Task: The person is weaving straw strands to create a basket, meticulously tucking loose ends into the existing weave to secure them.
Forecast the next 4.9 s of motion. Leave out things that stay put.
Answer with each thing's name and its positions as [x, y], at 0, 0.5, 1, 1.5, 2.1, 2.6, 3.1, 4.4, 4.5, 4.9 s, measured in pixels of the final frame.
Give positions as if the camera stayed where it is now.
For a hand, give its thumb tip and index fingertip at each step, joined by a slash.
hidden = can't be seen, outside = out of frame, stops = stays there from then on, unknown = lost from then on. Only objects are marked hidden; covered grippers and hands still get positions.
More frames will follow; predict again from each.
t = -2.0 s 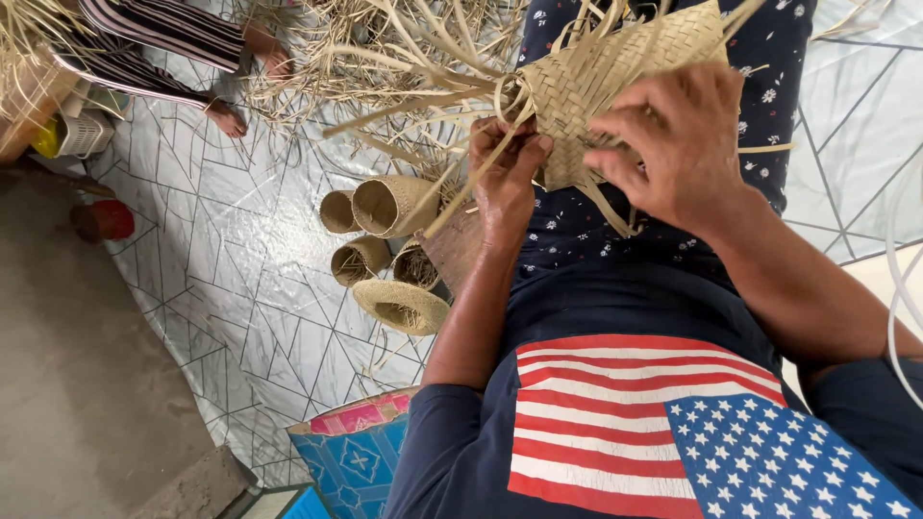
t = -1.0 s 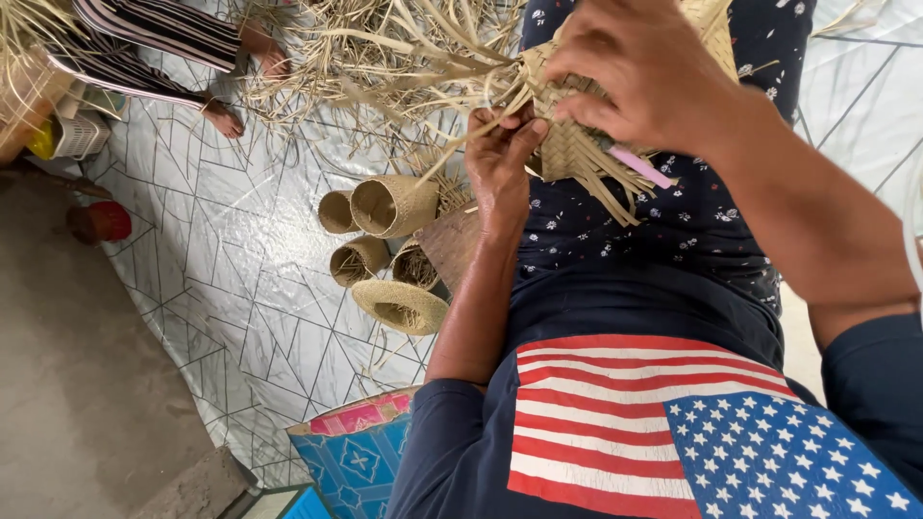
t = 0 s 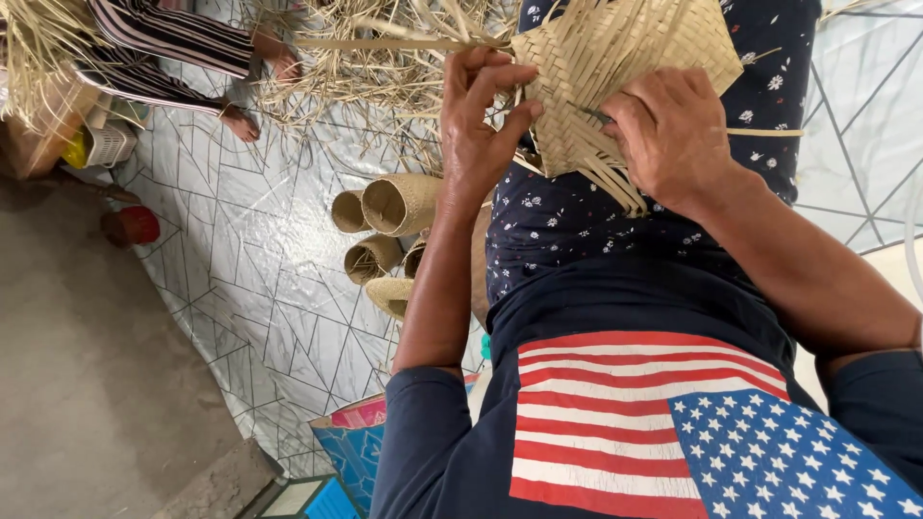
partly woven straw basket: [623, 79] [623, 79] [632, 69] stops
left hand: [542, 106]/[532, 79] [533, 105]/[521, 54] [547, 102]/[528, 52] [540, 102]/[528, 66] [523, 87]/[516, 77] [538, 93]/[528, 74] [548, 71]/[539, 77] [562, 111]/[587, 93] [565, 108]/[575, 104] [578, 139]/[577, 147]

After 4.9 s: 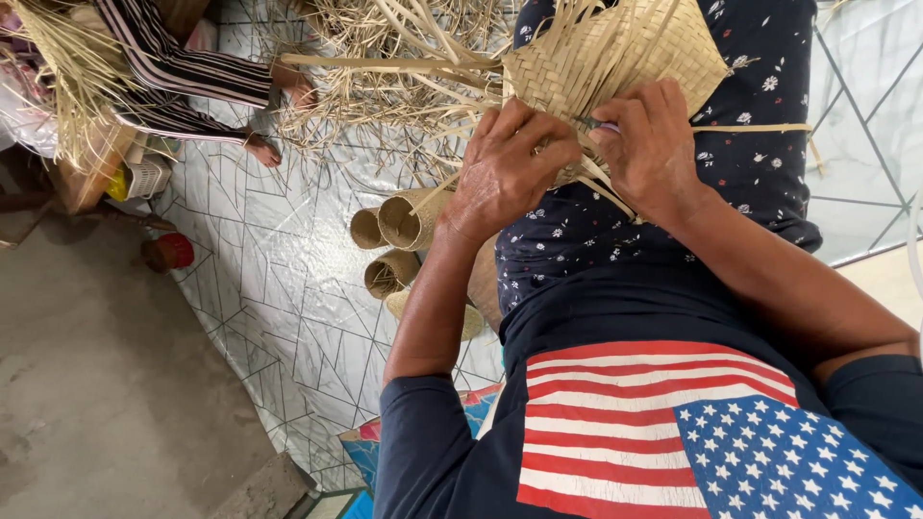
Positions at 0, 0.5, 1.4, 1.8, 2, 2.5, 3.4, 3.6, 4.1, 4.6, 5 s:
small pink-handled metal tool: [606, 125] [607, 125] [602, 124] [602, 124] [601, 124] [598, 127] [595, 132] [605, 139] [639, 152] [716, 186] [734, 202]
left hand: [571, 151]/[570, 158] [534, 114]/[528, 115] [533, 111]/[527, 110] [531, 107]/[528, 110] [531, 105]/[525, 108] [539, 103]/[530, 94] [554, 126]/[509, 109] [558, 133]/[531, 108] [559, 127]/[534, 104] [557, 124]/[533, 97] [564, 129]/[533, 90]
right hand: [591, 124]/[596, 110] [591, 122]/[601, 111] [587, 123]/[598, 114] [585, 122]/[598, 113] [588, 122]/[597, 113] [591, 126]/[597, 117] [610, 131]/[602, 136] [614, 138]/[609, 140] [640, 154]/[644, 161] [717, 197]/[721, 177] [705, 209]/[690, 180]

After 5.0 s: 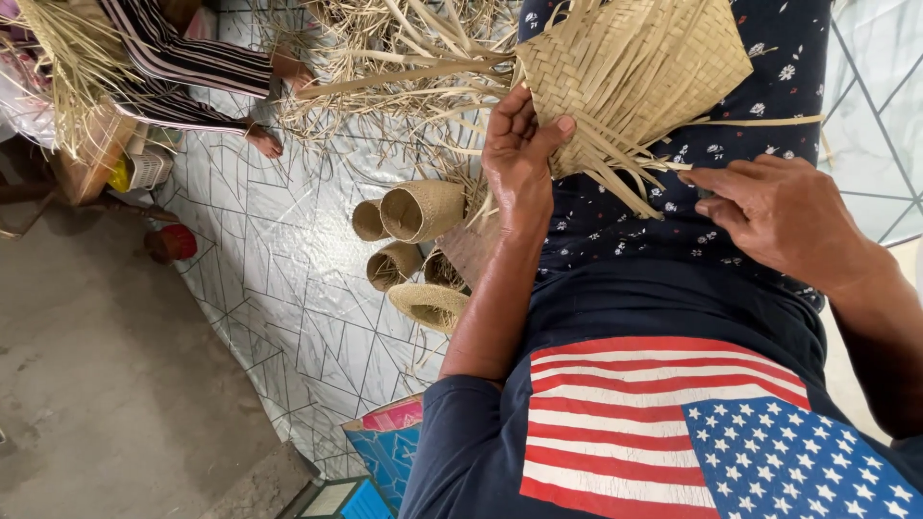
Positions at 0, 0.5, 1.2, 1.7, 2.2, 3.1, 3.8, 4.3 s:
partly woven straw basket: [633, 72] [634, 83] [642, 84] [643, 79] [641, 96] [637, 96] [642, 84] [635, 67]
small pink-handled metal tool: [739, 198] [760, 216] [679, 185] [620, 162] [658, 139] [622, 145] [631, 217] hidden
left hand: [565, 125]/[533, 85] [558, 127]/[528, 79] [550, 100]/[540, 87] [558, 102]/[552, 78] [559, 105]/[537, 98] [526, 106]/[530, 88] [540, 108]/[541, 80] [536, 106]/[525, 77]
right hand: [710, 204]/[694, 175] [747, 230]/[736, 223] [593, 160]/[605, 163] [593, 153]/[600, 148] [615, 125]/[607, 114] [578, 126]/[593, 138] [598, 213]/[607, 216] [699, 190]/[670, 144]

